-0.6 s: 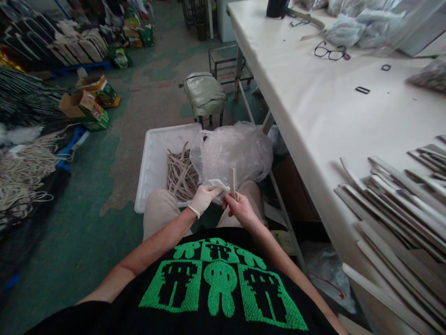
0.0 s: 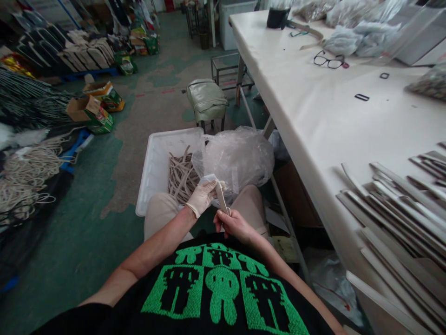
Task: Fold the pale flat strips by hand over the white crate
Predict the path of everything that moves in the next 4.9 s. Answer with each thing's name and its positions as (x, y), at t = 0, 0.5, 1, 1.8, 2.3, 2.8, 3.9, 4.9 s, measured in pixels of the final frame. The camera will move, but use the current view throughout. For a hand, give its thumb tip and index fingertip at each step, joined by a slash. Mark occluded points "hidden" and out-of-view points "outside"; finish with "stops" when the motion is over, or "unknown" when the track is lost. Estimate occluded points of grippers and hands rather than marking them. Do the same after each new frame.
pale flat strip: (222, 198) (202, 194) (167, 186) (190, 194) (198, 200) (201, 199) (211, 217) (215, 202)
left hand: (219, 179)/(218, 182) (193, 179)/(194, 181) (179, 193)/(180, 190) (196, 197)/(199, 195) (197, 195)/(198, 192) (199, 195)/(201, 193) (193, 188)/(203, 190) (209, 202)/(217, 203)
right hand: (217, 211)/(215, 224) (209, 207)/(209, 213) (194, 204)/(195, 210) (206, 204)/(209, 211) (212, 207)/(217, 214) (214, 207)/(218, 216) (220, 218)/(215, 223) (222, 187)/(216, 187)

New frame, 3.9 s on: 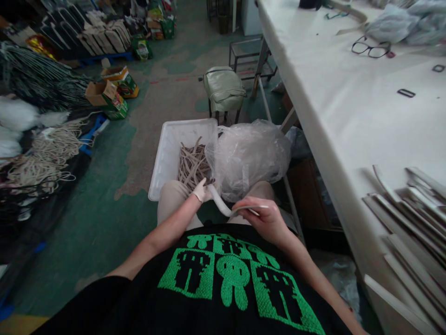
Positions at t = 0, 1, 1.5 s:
pale flat strip: (224, 208) (231, 194) (239, 188)
left hand: (206, 179)/(215, 181) (225, 193)/(231, 195) (230, 207)/(228, 207)
right hand: (238, 210)/(232, 213) (240, 179)/(233, 179) (247, 181)/(240, 179)

